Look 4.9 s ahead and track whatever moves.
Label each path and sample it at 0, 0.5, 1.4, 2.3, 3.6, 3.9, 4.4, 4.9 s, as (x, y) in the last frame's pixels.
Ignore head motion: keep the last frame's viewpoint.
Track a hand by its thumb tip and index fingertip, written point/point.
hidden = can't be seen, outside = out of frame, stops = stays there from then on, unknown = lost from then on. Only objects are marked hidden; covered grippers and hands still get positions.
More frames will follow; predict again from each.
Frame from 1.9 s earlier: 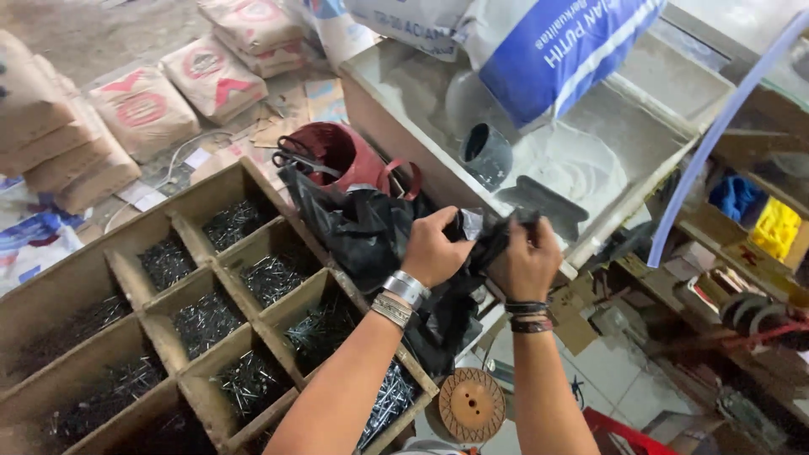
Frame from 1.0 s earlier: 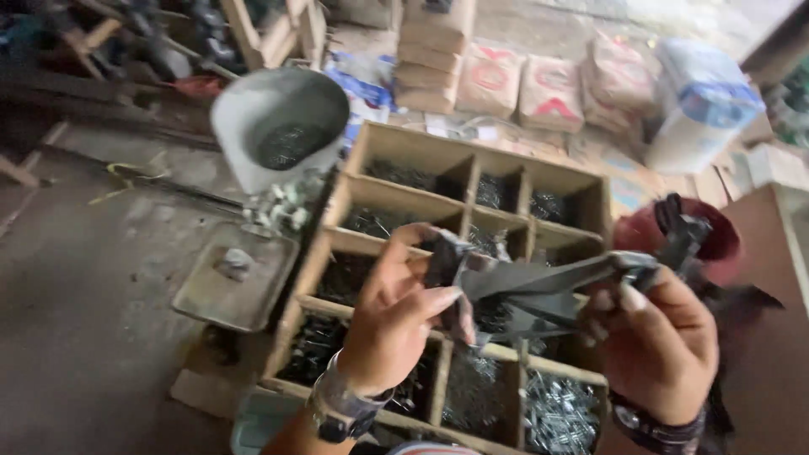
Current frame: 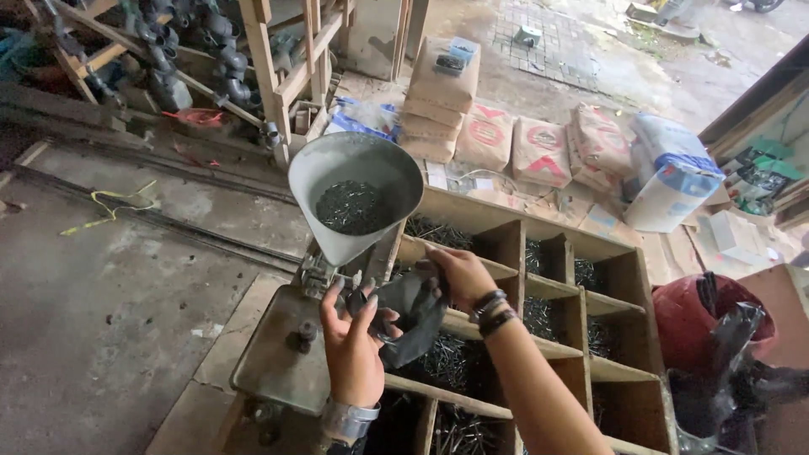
black plastic bag: (410, 316) (378, 299) (378, 307) (375, 304) (389, 307) (395, 311) (409, 322) (419, 321)
grey metal scale scoop: (355, 192) (355, 188) (357, 188) (359, 187) (366, 172) (395, 177) (422, 192) (419, 201)
batch of small dark nails: (351, 206) (350, 205) (352, 206) (355, 204) (363, 189) (384, 187) (412, 199) (409, 209)
left hand: (371, 300)/(346, 281) (334, 270)/(310, 261) (332, 253)/(309, 251) (344, 235)/(334, 237) (351, 246)/(329, 235) (378, 258)/(356, 242) (396, 256)/(387, 257) (383, 255)/(383, 258)
right hand: (427, 249)/(419, 258) (382, 206)/(397, 244) (395, 260)/(389, 231) (382, 218)/(386, 231) (386, 224)/(386, 229) (418, 228)/(417, 230) (441, 253)/(442, 246) (449, 266)/(449, 259)

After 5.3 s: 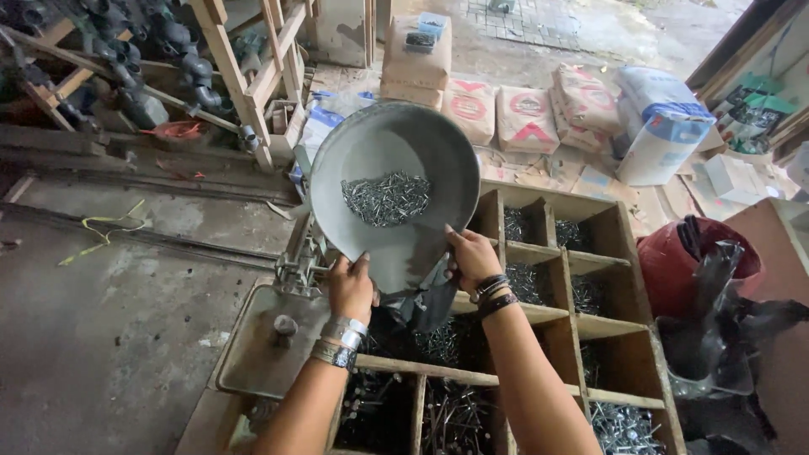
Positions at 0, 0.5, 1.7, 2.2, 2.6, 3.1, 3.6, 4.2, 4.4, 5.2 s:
black plastic bag: (422, 305) (422, 307) (419, 309) (419, 312) (419, 310) (421, 314) (421, 325) (391, 303) (383, 301) (378, 299)
grey metal scale scoop: (394, 190) (416, 201) (427, 209) (428, 212) (424, 218) (425, 218) (415, 208) (323, 186) (316, 180) (310, 180)
batch of small dark nails: (387, 198) (404, 197) (413, 219) (415, 239) hidden hidden hidden hidden hidden hidden
left hand: (364, 256)/(369, 258) (374, 240)/(374, 255) (367, 250)/(380, 272) (367, 249)/(381, 276) (363, 266)/(380, 272) (363, 263)/(381, 287) (376, 280)/(377, 276) (346, 288)/(329, 263) (346, 289)/(324, 265) (343, 279)/(331, 262)
right hand: (445, 232)/(441, 238) (465, 239)/(461, 246) (469, 253)/(465, 256) (470, 254)/(465, 256) (472, 261)/(466, 264) (474, 261)/(468, 263) (474, 244)/(467, 258) (392, 216)/(388, 224) (378, 212)/(374, 224) (362, 202)/(369, 227)

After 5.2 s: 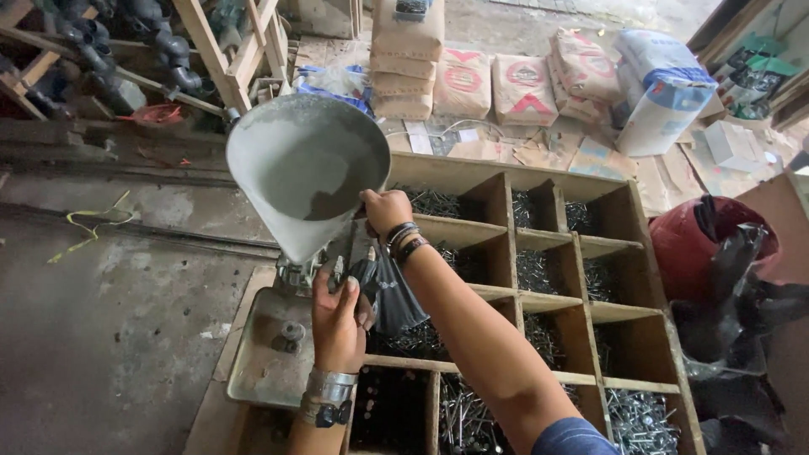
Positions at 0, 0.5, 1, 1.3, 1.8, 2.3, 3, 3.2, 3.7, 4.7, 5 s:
black plastic bag: (388, 296) (386, 300) (501, 272) (728, 301) outside outside outside outside outside stops
crumpled grey-black plastic bag: hidden hidden hidden hidden hidden hidden (712, 397) (738, 381) (797, 392) (738, 393) (719, 388)
left hand: (353, 280)/(337, 261) (349, 267)/(341, 254) (501, 243)/(477, 189) outside outside outside outside outside outside (556, 343)/(547, 321) (553, 379)/(548, 357)
right hand: (366, 192)/(373, 218) (378, 206)/(373, 220) (591, 253)/(578, 270) outside outside outside (759, 393)/(758, 394) (802, 377)/(796, 372) outside (676, 392)/(669, 376) (662, 412)/(640, 375)

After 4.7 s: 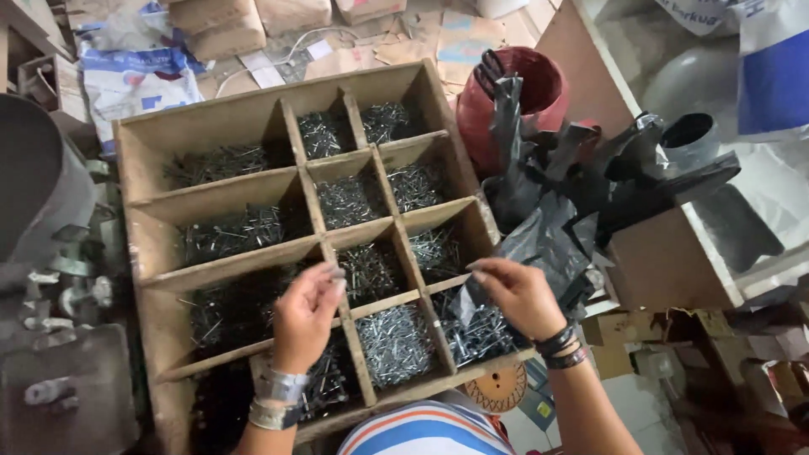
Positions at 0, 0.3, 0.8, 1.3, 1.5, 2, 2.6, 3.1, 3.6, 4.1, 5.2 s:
crumpled grey-black plastic bag: (541, 253) (542, 247) (546, 248) (544, 248) (555, 240) stops
left hand: (341, 285)/(334, 263) (356, 319)/(355, 296) (386, 300)/(378, 279) (376, 295)/(364, 274) (391, 300)/(387, 278) (463, 327)/(459, 307) (463, 321)/(457, 319) (471, 314)/(469, 314) (463, 324)/(463, 312) (462, 319)/(457, 321) (464, 300)/(470, 292)
right hand: (480, 279)/(474, 265) (491, 293)/(471, 265) (493, 274)/(486, 256) (535, 225)/(537, 220) (530, 245)/(537, 236) (480, 325)/(474, 294) (480, 322)/(474, 299) (480, 284)/(471, 277) (481, 328)/(470, 296) (476, 331)/(473, 315) (474, 326)/(470, 310)

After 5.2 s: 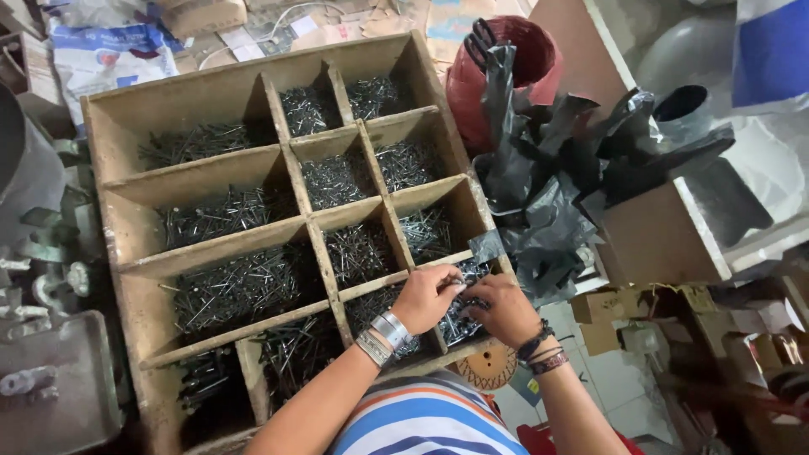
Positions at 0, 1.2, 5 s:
small bunch of shiny nails: (453, 282) (457, 271) outside
left hand: (458, 286)/(464, 278) (463, 280)/(463, 274) outside
right hand: (468, 312)/(464, 296) (473, 294)/(475, 271) (455, 285)/(454, 281)

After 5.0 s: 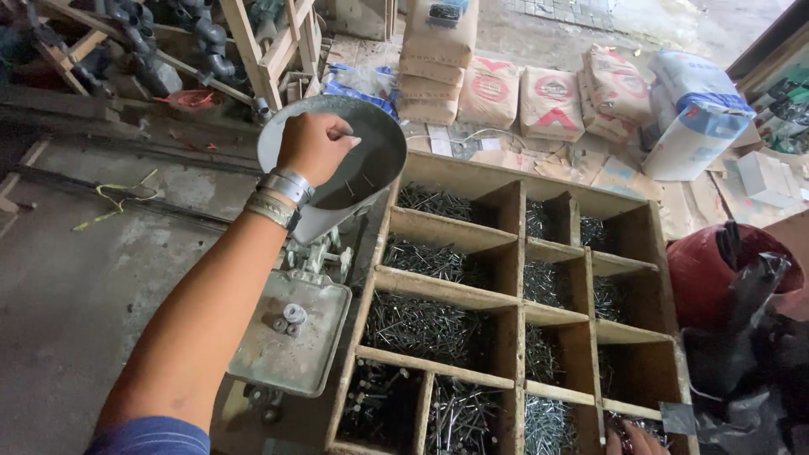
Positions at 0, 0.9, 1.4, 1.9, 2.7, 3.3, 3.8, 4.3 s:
small bunch of shiny nails: hidden hidden hidden hidden (608, 446) (633, 447) (641, 453) (642, 442)
left hand: (356, 139)/(351, 136) (614, 429)/(628, 422) (616, 454)/(620, 441) (605, 449)/(605, 437) (609, 446)/(597, 440) (645, 454)/(637, 451) outside (654, 452)/(645, 447)
right hand: (608, 434)/(612, 430) (622, 437)/(626, 418) outside/(648, 442) outside/(637, 443) outside/(638, 442) outside/(642, 438) outside/(633, 447) outside

